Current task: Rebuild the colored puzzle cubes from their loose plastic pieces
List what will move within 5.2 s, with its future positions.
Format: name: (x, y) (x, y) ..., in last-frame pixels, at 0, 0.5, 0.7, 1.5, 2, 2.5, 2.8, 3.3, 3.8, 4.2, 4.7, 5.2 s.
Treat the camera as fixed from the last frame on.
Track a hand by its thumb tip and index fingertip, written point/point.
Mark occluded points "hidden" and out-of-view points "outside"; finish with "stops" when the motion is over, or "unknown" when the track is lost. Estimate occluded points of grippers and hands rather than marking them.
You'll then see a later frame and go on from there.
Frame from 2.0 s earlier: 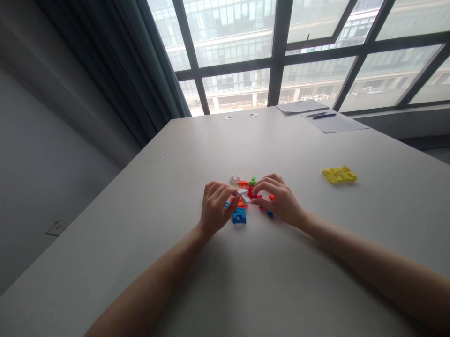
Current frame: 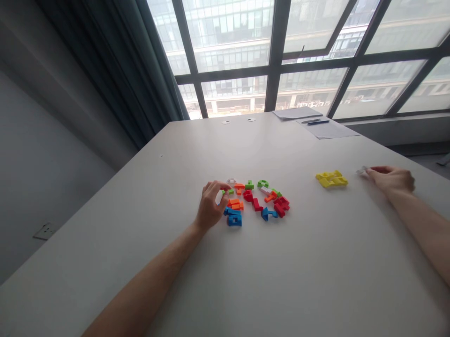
white flat puzzle piece: (266, 191) (266, 191) (266, 191) (266, 191) (250, 199) (248, 203) (249, 204) (249, 205) (252, 201) (334, 161) (363, 176) (362, 175)
left hand: (225, 193)/(230, 192) (225, 192)/(229, 191) (225, 191)/(229, 185) (229, 193)/(233, 186) (243, 205)/(243, 197) (244, 208)/(242, 205) (244, 207)/(242, 205) (243, 208)/(242, 206) (244, 209)/(242, 207) (236, 200)/(239, 199) stops
right hand: (364, 174)/(372, 173) (372, 166)/(374, 167) (355, 154)/(351, 153) (264, 191)/(271, 191) (256, 201)/(256, 199) (254, 207)/(256, 204) (254, 207)/(256, 205) (253, 210)/(256, 206) (258, 202)/(257, 201) (341, 163)/(341, 159) (367, 176)/(372, 176) (368, 175)/(371, 175)

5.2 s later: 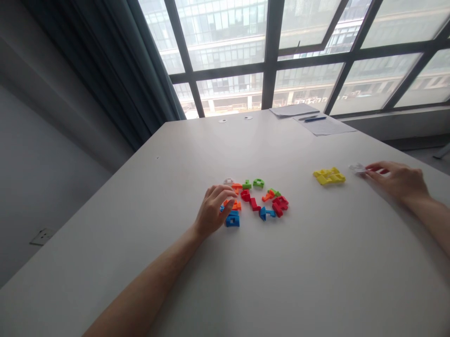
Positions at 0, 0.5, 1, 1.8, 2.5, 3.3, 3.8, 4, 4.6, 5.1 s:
white puzzle piece with hole: (229, 182) (229, 182) (229, 182) (232, 187) (231, 191) (233, 187) (280, 152) (340, 156) (363, 176) (369, 177)
orange notched puzzle piece: (237, 187) (237, 187) (237, 187) (237, 194) (238, 199) stops
left hand: (233, 200)/(236, 199) (221, 189)/(224, 178) (224, 192)/(228, 181) (216, 185)/(217, 176) (215, 186)/(220, 181) (217, 186)/(222, 184) stops
right hand: (365, 171)/(368, 171) (366, 161)/(360, 158) (265, 181)/(260, 184) (230, 187)/(233, 185) (234, 184)/(235, 188) (234, 185)/(237, 186) (283, 156)/(285, 152) (342, 157)/(345, 153) (364, 175)/(367, 173) (374, 168)/(369, 157)

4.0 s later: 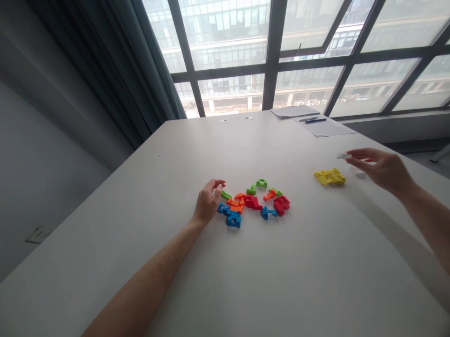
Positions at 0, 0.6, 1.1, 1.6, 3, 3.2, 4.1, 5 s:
white puzzle piece with hole: (344, 156) (365, 177) (372, 178) stops
orange T-shaped puzzle piece: (269, 195) (269, 195) (269, 195) (269, 195) (266, 197) (267, 198) (269, 201) (273, 204)
left hand: (221, 186)/(226, 184) (221, 185)/(226, 184) (221, 186)/(226, 184) (237, 201)/(241, 194) (243, 213)/(246, 195) (242, 210)/(245, 196) (241, 207)/(245, 194) (239, 203)/(243, 193)
right hand: (344, 158)/(347, 154) (365, 176)/(368, 174) (375, 169)/(371, 159) (279, 186)/(271, 185) (270, 201)/(269, 199) (272, 199)/(272, 202) (273, 199)/(265, 197) (277, 197)/(268, 199)

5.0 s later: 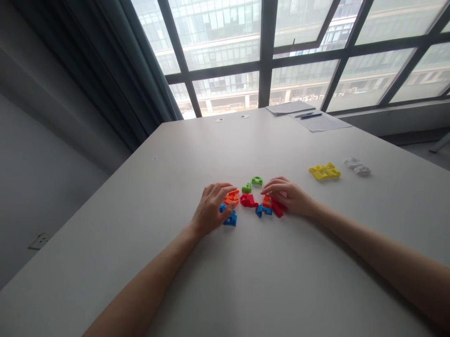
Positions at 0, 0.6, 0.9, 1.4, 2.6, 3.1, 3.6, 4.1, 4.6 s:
green notched puzzle piece: (272, 191) (272, 191) (272, 191) (272, 188) (252, 209) (251, 209) (251, 213) (302, 180) (329, 189)
red notched puzzle piece: (246, 200) (240, 201) (237, 202) stops
left hand: (233, 202)/(237, 191) (244, 218)/(259, 206) (235, 206)/(245, 194) (219, 188)/(224, 184) (248, 215)/(248, 207) (247, 216)/(245, 212) (249, 220)/(246, 214) (233, 200)/(237, 200) (234, 200)/(236, 199)
right hand: (270, 194)/(262, 196) (280, 205)/(269, 193) (273, 203)/(266, 190) (276, 187)/(275, 188) (262, 213)/(260, 205) (261, 216)/(258, 208) (261, 215)/(254, 210) (309, 179)/(306, 178) (337, 189)/(333, 187)

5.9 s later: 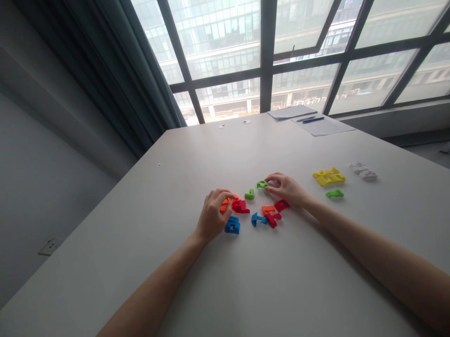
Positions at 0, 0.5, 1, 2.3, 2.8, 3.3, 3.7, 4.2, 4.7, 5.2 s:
green puzzle piece with hole: (262, 184) (243, 206) (243, 207) (224, 191) (224, 192) (224, 192) (223, 191) (219, 184) stops
green H-shaped puzzle piece: (250, 195) (250, 195) (250, 195) (255, 200) (258, 201) (256, 191) (253, 187) stops
left hand: (228, 204)/(235, 201) (240, 210)/(239, 203) (242, 212)/(241, 206) (218, 195)/(219, 190) (217, 197)/(218, 196) (217, 196)/(218, 198) (216, 196)/(217, 199) (210, 190)/(214, 196) (213, 190)/(213, 197) (215, 191)/(215, 195)
right hand: (266, 188)/(264, 184) (249, 210)/(247, 203) (248, 212)/(247, 206) (255, 201)/(255, 199) (264, 198)/(258, 199) (258, 194)/(257, 192) (258, 192)/(257, 187) (262, 181)/(256, 182) stops

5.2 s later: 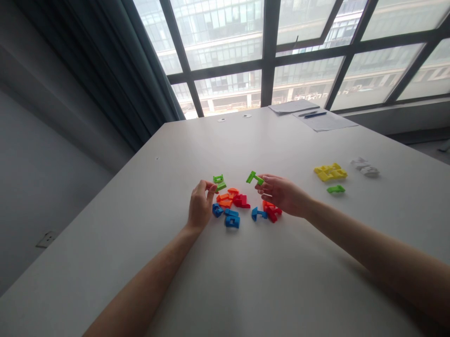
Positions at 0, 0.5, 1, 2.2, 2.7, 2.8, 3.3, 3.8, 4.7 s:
green H-shaped puzzle piece: (255, 178) (255, 178) (254, 177) (279, 187) (344, 198) stops
green narrow puzzle piece: (220, 186) (221, 186) (221, 184) (223, 185) (224, 187) (224, 186) (225, 187) (241, 198) (252, 211)
left hand: (215, 185)/(214, 189) (217, 186)/(215, 188) (219, 187)/(219, 183) (223, 188)/(222, 185) (223, 189)/(223, 185) (223, 188)/(223, 186) (224, 189)/(224, 185) (238, 205)/(238, 196) (249, 214)/(249, 207)
right hand: (262, 179)/(258, 179) (261, 180)/(259, 179) (259, 184)/(256, 178) (286, 189)/(283, 187) (356, 205)/(348, 197) (355, 207)/(347, 200) (350, 203)/(346, 197) (285, 207)/(274, 204) (260, 216)/(263, 214)

